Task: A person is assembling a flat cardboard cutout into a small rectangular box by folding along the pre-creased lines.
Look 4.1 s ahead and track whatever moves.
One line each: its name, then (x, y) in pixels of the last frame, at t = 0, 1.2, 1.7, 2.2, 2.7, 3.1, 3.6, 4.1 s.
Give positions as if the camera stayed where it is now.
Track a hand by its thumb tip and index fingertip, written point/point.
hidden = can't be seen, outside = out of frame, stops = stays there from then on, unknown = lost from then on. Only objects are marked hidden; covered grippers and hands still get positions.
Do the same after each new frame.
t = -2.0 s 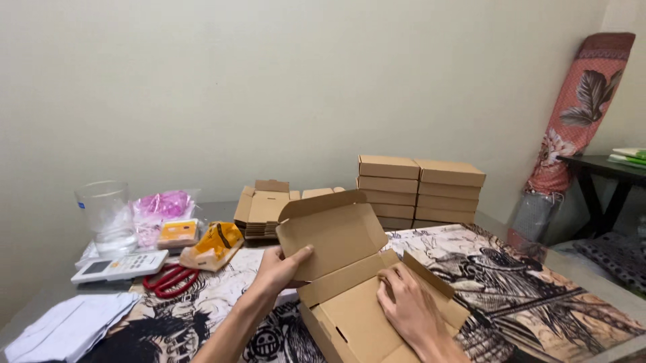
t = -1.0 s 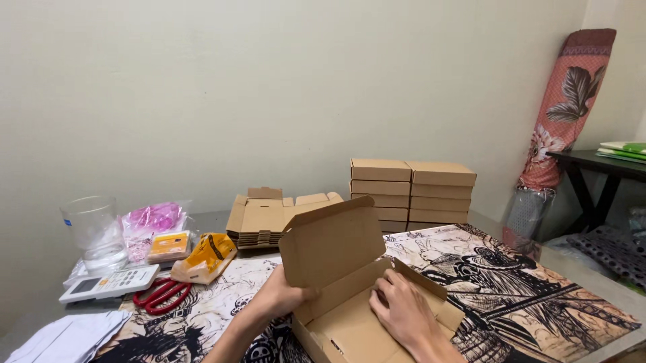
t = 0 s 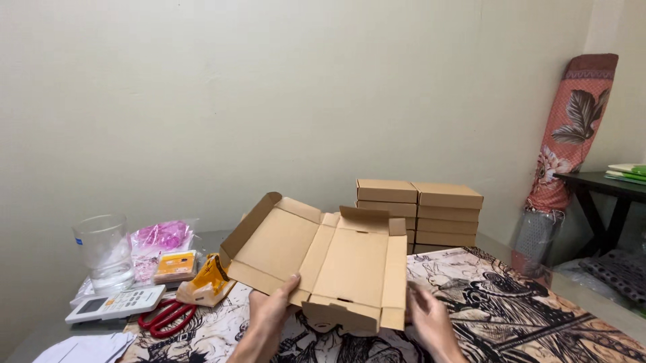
brown cardboard box cutout: (321, 257) (344, 264) (373, 283) (367, 283) (366, 285) (365, 287) (372, 294) (364, 285)
left hand: (300, 275)/(297, 283) (334, 284)/(330, 289) (357, 306)/(342, 267) (353, 307)/(336, 264) (358, 312)/(332, 262) (366, 318)/(332, 267) (379, 358)/(346, 266) (346, 295)/(327, 262)
right hand: (405, 291)/(407, 279) (402, 276)/(392, 269) (395, 296)/(397, 285) (419, 276)/(384, 282) (402, 284)/(398, 273) (399, 278)/(393, 274) (397, 280)/(397, 274) (408, 276)/(397, 263)

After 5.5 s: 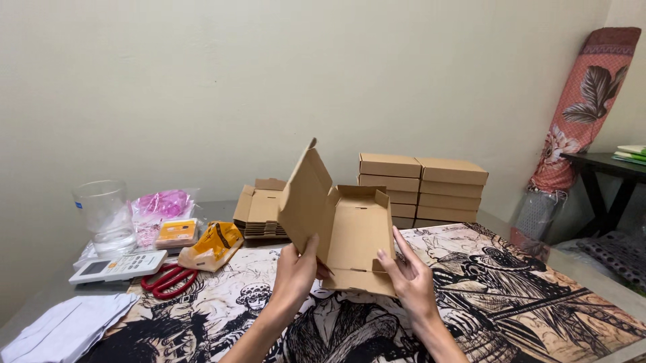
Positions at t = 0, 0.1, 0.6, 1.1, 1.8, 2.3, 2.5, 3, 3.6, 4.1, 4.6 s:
brown cardboard box cutout: (333, 230) (331, 224) (322, 218) (338, 208) (368, 190) (366, 198) (365, 194) (368, 191) (342, 184) (323, 180) (340, 183)
left hand: (314, 235)/(323, 250) (311, 233)/(311, 236) (297, 229)/(305, 239) (303, 220)/(320, 225) (333, 251)/(330, 234) (339, 253)/(324, 234) (332, 252)/(318, 232) (342, 248)/(335, 245) (331, 238)/(308, 232) (334, 248)/(322, 234) (351, 263)/(325, 246)
right hand: (381, 255)/(397, 227) (388, 257)/(403, 229) (388, 268)/(403, 251) (388, 263)/(392, 255) (400, 254)/(405, 251) (389, 260)/(397, 258) (399, 254)/(403, 250) (401, 253)/(404, 249) (391, 260)/(398, 261) (382, 261)/(380, 253) (370, 275)/(371, 265)

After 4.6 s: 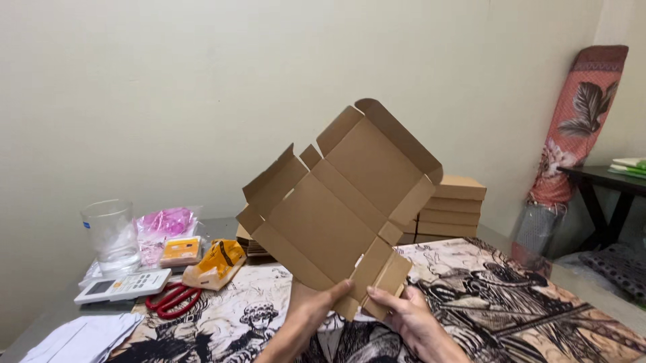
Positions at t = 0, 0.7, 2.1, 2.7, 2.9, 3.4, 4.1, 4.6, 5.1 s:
brown cardboard box cutout: (341, 202) (368, 211) (394, 231) (386, 229) (383, 229) (373, 234) (341, 332) (375, 343) (373, 344)
left hand: (352, 280)/(327, 263) (345, 269)/(329, 258) (355, 278)/(345, 261) (340, 271)/(328, 255) (336, 267)/(324, 253) (301, 242)/(323, 249) (299, 262)/(305, 264) (327, 274)/(329, 285) (327, 276)/(328, 278)
right hand: (371, 293)/(373, 282) (376, 288)/(377, 280) (383, 278)/(389, 275) (394, 273)/(401, 269) (394, 272)/(401, 266) (416, 270)/(421, 271) (396, 307)/(391, 305) (416, 291)/(410, 292) (416, 287)/(411, 287)

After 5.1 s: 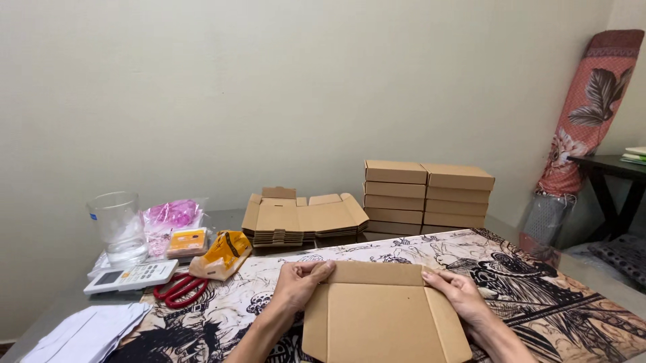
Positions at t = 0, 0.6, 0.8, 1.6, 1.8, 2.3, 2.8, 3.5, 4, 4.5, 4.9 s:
brown cardboard box cutout: (382, 331) (387, 334) (386, 328) (342, 244) (340, 242) (334, 236) (326, 230) (336, 226) (353, 233) (352, 226) (352, 219)
left hand: (335, 264)/(336, 267) (347, 280)/(344, 280) (348, 281)/(346, 281) (270, 236)/(248, 252) (279, 235)/(279, 244) (316, 248)/(317, 254) (308, 243)/(303, 243) (342, 256)/(332, 250) (335, 253)/(347, 257) (332, 249)/(343, 255) (333, 248)/(342, 250)
right hand: (424, 275)/(418, 275) (422, 281)/(418, 271) (428, 273)/(425, 267) (438, 266)/(432, 254) (425, 265)/(424, 254) (412, 258)/(415, 249) (384, 266)/(399, 234) (391, 262)/(410, 237) (392, 269)/(407, 237) (393, 268)/(409, 240) (394, 277)/(413, 240)

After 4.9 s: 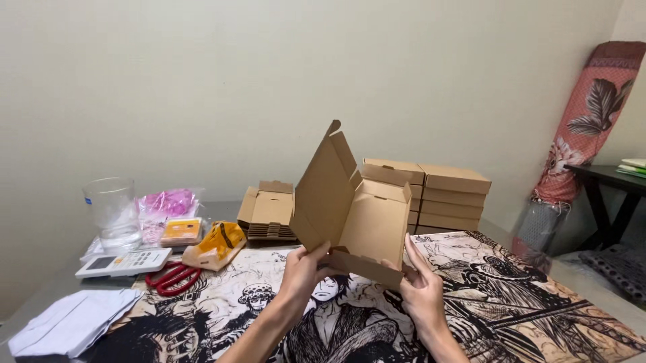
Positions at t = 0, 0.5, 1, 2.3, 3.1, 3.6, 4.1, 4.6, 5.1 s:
brown cardboard box cutout: (349, 214) (350, 213) (350, 214) (368, 215) (354, 228) (354, 226) (354, 228) (355, 229) (385, 215)
left hand: (329, 241)/(338, 243) (329, 242)/(337, 244) (330, 245)/(337, 249) (344, 260)/(349, 256) (346, 267)/(359, 273) (348, 276)/(359, 274) (340, 275)/(323, 260) (341, 272)/(323, 252) (348, 256)/(339, 244)
right hand: (388, 272)/(408, 237) (389, 272)/(407, 238) (389, 268)/(405, 237) (394, 265)/(416, 239) (349, 294)/(378, 252) (349, 295)/(381, 251) (350, 294)/(381, 251) (349, 298)/(382, 255) (372, 274)/(398, 242)

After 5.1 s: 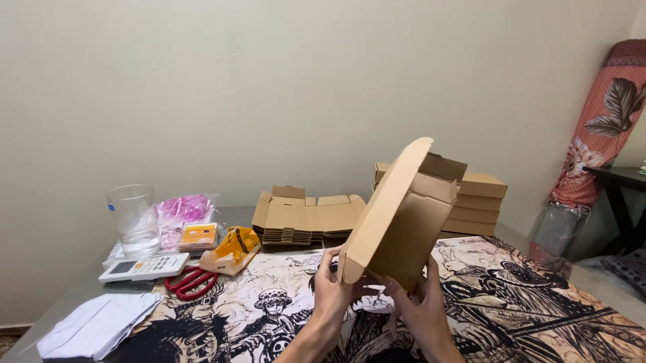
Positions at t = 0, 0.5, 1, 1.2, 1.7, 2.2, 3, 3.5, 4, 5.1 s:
brown cardboard box cutout: (399, 220) (396, 227) (402, 226) (395, 226) (348, 229) (343, 234) (336, 229) (339, 224) (361, 225) (415, 234)
left hand: (362, 260)/(352, 249) (359, 255)/(359, 254) (390, 277)/(398, 265) (387, 289)/(398, 260) (358, 274)/(361, 272) (371, 276)/(358, 270) (354, 275)/(355, 273) (346, 272)/(357, 273) (372, 276)/(366, 264) (335, 239)/(327, 217)
right hand: (386, 278)/(412, 247) (400, 273)/(407, 259) (407, 270)/(416, 259) (405, 270)/(408, 257) (380, 277)/(385, 269) (379, 280)/(379, 273) (376, 284)/(376, 277) (377, 287)/(372, 282) (400, 277)/(389, 274) (431, 267)/(413, 269)

